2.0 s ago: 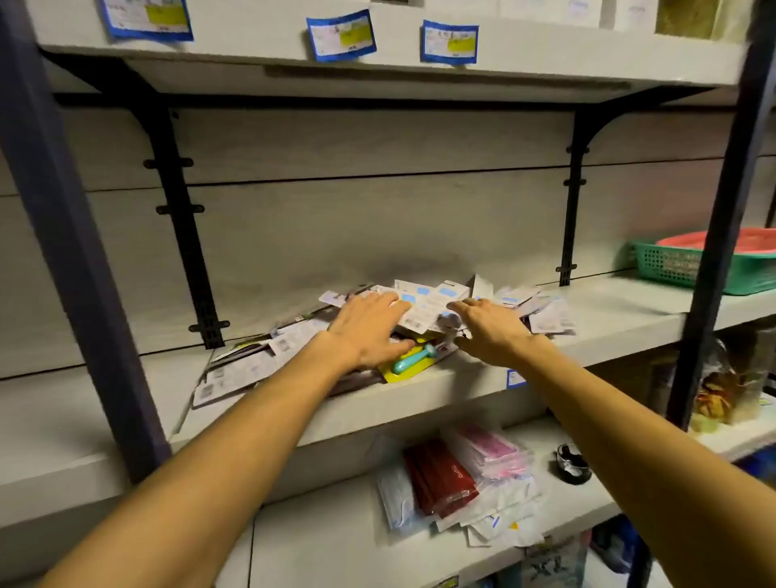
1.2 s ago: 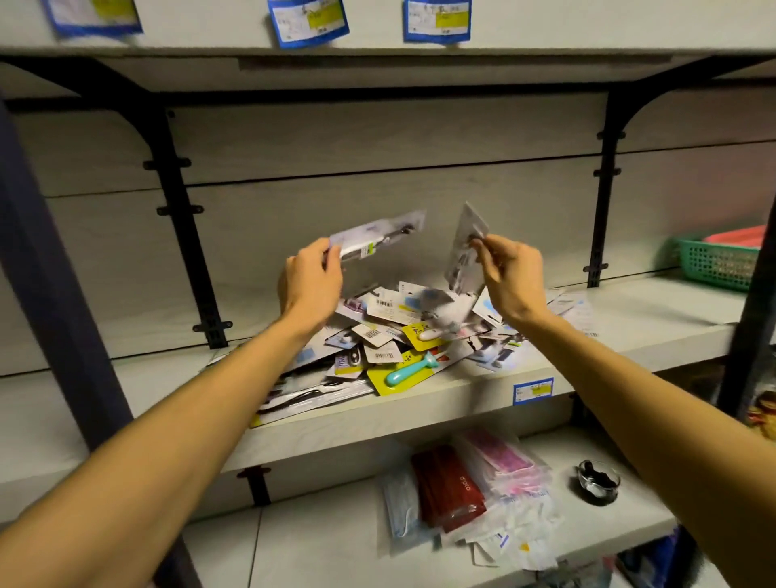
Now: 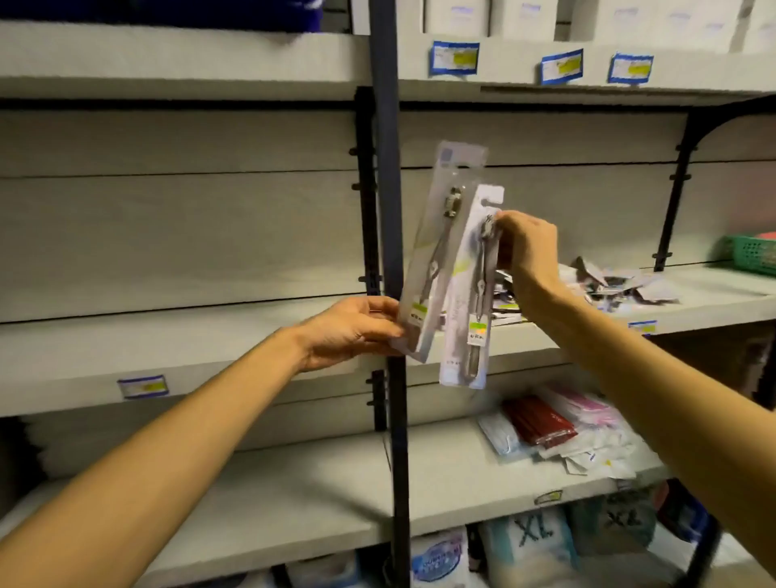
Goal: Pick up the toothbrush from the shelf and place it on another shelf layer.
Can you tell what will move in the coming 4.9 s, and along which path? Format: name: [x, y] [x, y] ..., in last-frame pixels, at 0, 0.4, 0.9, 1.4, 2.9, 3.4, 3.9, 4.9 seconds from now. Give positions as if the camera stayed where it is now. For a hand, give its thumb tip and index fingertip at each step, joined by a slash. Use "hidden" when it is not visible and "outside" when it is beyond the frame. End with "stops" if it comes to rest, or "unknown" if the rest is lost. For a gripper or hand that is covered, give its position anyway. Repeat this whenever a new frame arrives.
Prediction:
gray toothbrush in pale blister pack: [438, 255] [255, 276] [245, 327] [259, 325] stops
gray toothbrush in pale blister pack: [473, 287] [287, 315] [279, 317] [284, 323] stops
white child's toothbrush on pink and yellow card: [565, 286] [565, 286] [565, 286] [565, 286] [565, 286] [568, 288] [552, 266] [506, 231]
teal child's toothbrush on yellow card: [557, 307] [557, 307] [557, 307] [557, 307] [557, 307] [557, 307] [554, 307] [617, 228]
left hand: [403, 337]/[418, 319] [239, 342]/[244, 335] [227, 332]/[217, 325] [257, 318]/[253, 316] [544, 293]/[530, 284] [561, 279]/[536, 289] [522, 260]/[526, 259] [517, 293]/[514, 279]
right hand: [494, 234]/[482, 242] [313, 261]/[297, 276] [294, 284]/[293, 294] [284, 295]/[290, 283] [599, 301]/[590, 286] [578, 301]/[573, 289] [580, 297]/[574, 290] [645, 241]/[650, 241]

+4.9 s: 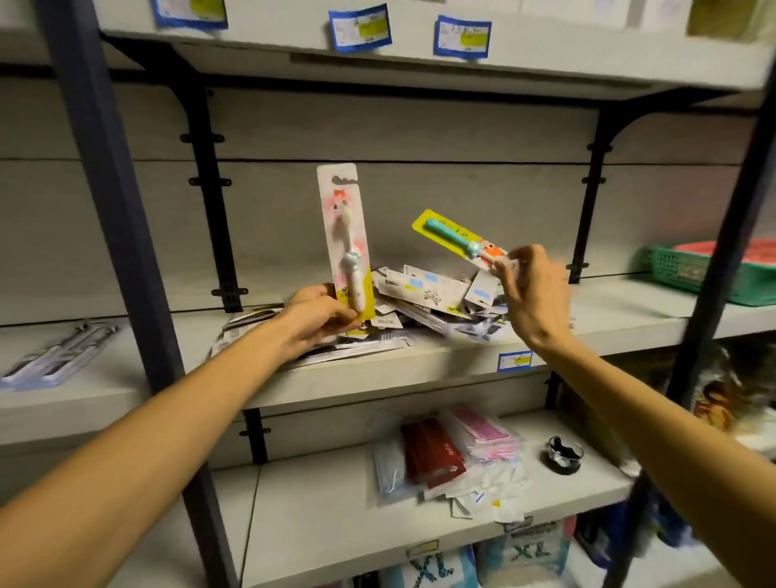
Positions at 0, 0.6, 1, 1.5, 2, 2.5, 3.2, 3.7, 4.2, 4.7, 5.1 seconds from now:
white child's toothbrush on pink and yellow card: [347, 242] [97, 256] outside outside outside outside outside stops
teal child's toothbrush on yellow card: [466, 244] [142, 226] outside outside outside outside outside stops
left hand: [352, 321]/[357, 302] [106, 376]/[132, 338] outside outside outside outside outside [34, 385]/[54, 341] [261, 393]/[275, 357] [351, 333]/[339, 324] [361, 351]/[353, 322]
right hand: [498, 261]/[510, 260] [150, 299]/[201, 261] outside outside outside outside outside [125, 376]/[135, 367] [382, 374]/[378, 360] [431, 320]/[434, 297] [422, 308]/[430, 298]

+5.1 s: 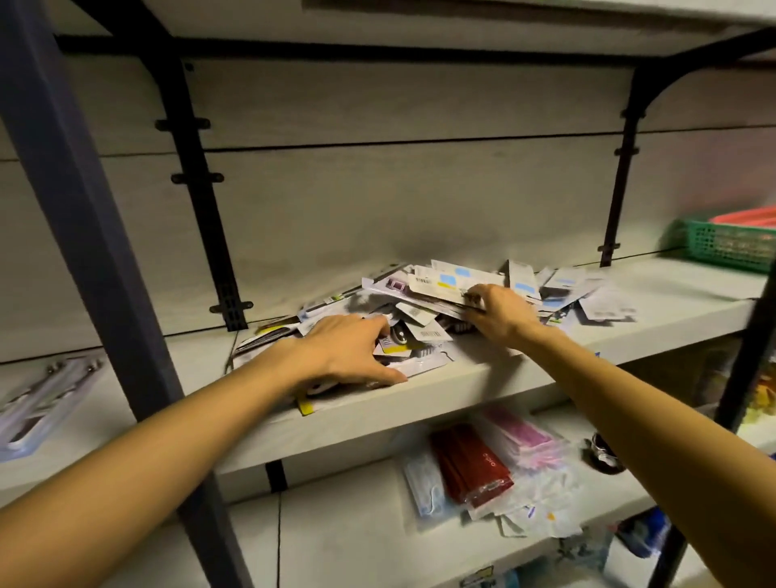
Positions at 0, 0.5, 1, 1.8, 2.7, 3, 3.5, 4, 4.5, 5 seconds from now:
black and white Jing Pai toothbrush pack: [376, 376] [355, 358] [291, 379] [86, 413] outside outside outside outside outside outside
teal child's toothbrush on yellow card: [449, 286] [450, 273] [440, 264] [227, 280] outside outside outside outside outside outside
left hand: [408, 374]/[388, 336] [394, 359]/[385, 324] [339, 390]/[316, 382] [69, 454]/[100, 403] outside outside outside outside outside outside
right hand: [463, 311]/[469, 299] [480, 272]/[472, 273] [465, 263]/[453, 261] [254, 302]/[254, 295] outside outside outside outside outside outside

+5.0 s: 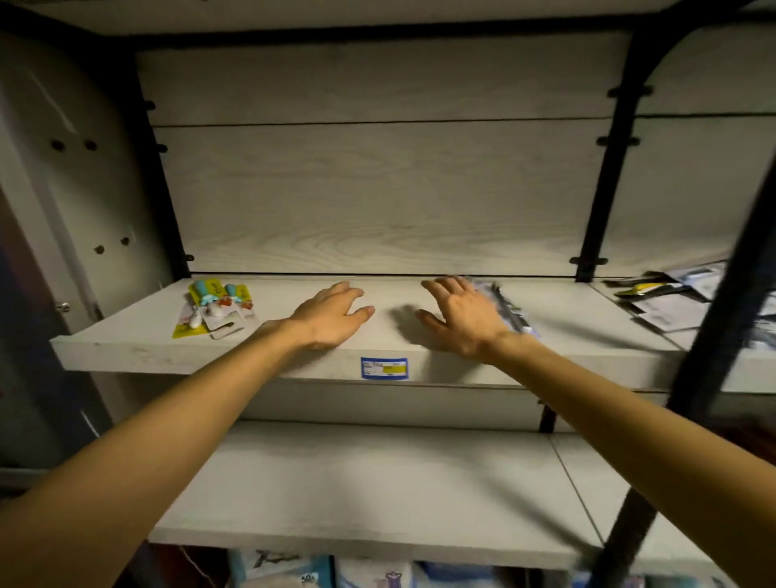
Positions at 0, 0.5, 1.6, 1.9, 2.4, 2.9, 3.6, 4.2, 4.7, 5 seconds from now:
purple toothbrush in pale blister pack: hidden hidden outside outside outside outside outside [526, 350] [406, 316] [396, 310]
purple toothbrush in pale blister pack: hidden hidden outside outside outside outside outside [555, 317] [460, 296] [437, 299]
left hand: [371, 306]/[361, 289] [651, 371]/[634, 345] outside outside/[768, 225] outside outside outside [476, 271]/[469, 280] [403, 259]/[396, 262] [396, 258]/[382, 258]
right hand: [418, 310]/[425, 281] [756, 387]/[734, 371] outside outside outside outside outside [557, 294]/[546, 304] [467, 278]/[456, 275] [443, 281]/[440, 273]

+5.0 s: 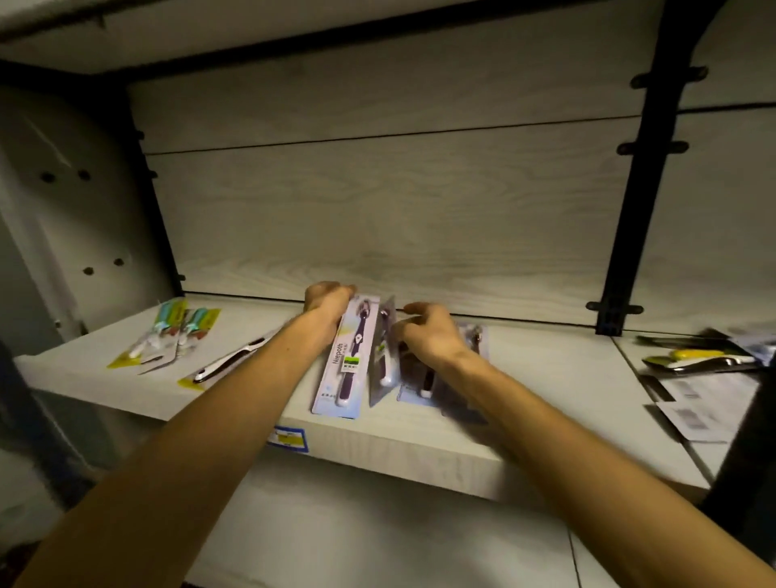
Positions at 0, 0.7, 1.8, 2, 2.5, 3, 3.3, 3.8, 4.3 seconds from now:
purple toothbrush in pale blister pack: [349, 354] [360, 372] [349, 354] stops
purple toothbrush in pale blister pack: [386, 348] [392, 370] stops
left hand: [357, 292]/[348, 290] [388, 338]/[386, 324] outside outside outside outside outside outside outside
right hand: [395, 327]/[402, 314] [437, 355]/[429, 338] outside outside outside outside outside unknown

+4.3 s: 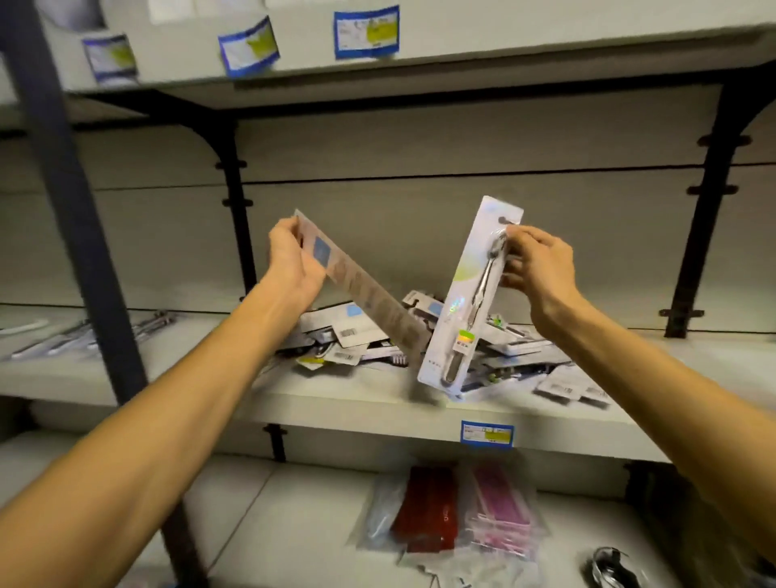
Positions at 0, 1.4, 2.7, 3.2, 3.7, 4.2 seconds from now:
silver toothbrush in pale blister pack: [361, 289] outside [101, 341] [44, 348] outside hidden
gray toothbrush in pale blister pack: [470, 295] [40, 377] [158, 347] [119, 340] stops
left hand: [300, 219]/[308, 229] outside [136, 305]/[150, 300] [85, 312]/[97, 303] [101, 378]/[120, 363] [324, 401]/[339, 382]
right hand: [508, 235]/[495, 238] [54, 333]/[39, 340] [165, 306]/[181, 305] [91, 346]/[130, 316] [166, 415]/[177, 383] [405, 433]/[406, 406]

